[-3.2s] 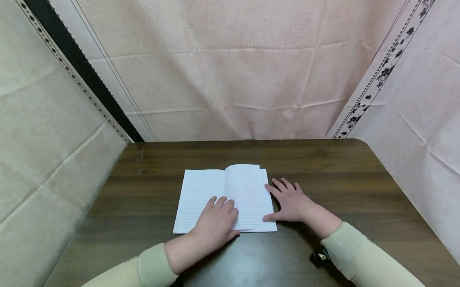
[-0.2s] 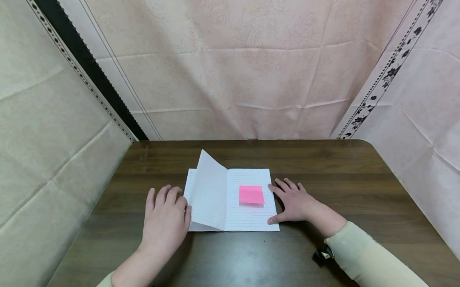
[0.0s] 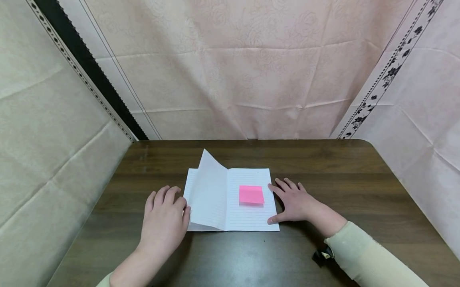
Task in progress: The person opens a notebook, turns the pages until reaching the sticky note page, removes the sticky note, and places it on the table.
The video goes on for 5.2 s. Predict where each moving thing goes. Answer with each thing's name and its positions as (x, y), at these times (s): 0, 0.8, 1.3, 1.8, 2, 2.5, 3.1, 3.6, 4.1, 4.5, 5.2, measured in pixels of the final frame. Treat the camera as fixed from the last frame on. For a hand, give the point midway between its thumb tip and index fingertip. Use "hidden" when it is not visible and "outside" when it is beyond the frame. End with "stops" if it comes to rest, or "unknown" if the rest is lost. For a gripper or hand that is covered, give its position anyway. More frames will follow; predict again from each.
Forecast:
left hand: (183, 210) (180, 212) (177, 216) (178, 222) (178, 223) (177, 224) (200, 206) (222, 197) unknown

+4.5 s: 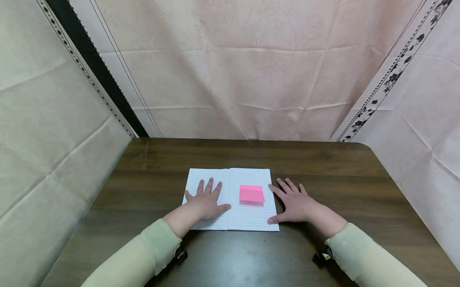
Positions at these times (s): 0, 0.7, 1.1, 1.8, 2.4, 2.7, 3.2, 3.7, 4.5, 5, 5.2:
pink sticky note: (252, 194) (252, 194) (252, 194) (252, 194) (247, 193) (247, 191) (248, 188) (251, 186) (258, 177) (270, 177) (280, 180)

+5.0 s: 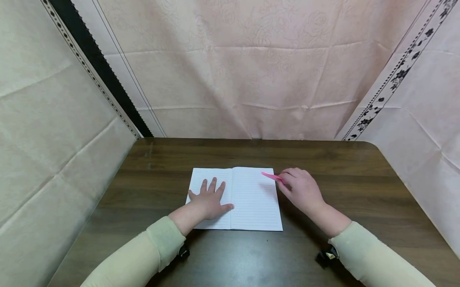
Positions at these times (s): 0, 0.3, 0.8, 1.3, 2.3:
pink sticky note: (273, 177) (283, 179) (296, 185) (296, 188) (294, 191)
right hand: (276, 182) (287, 184) (301, 189) (300, 193) unknown

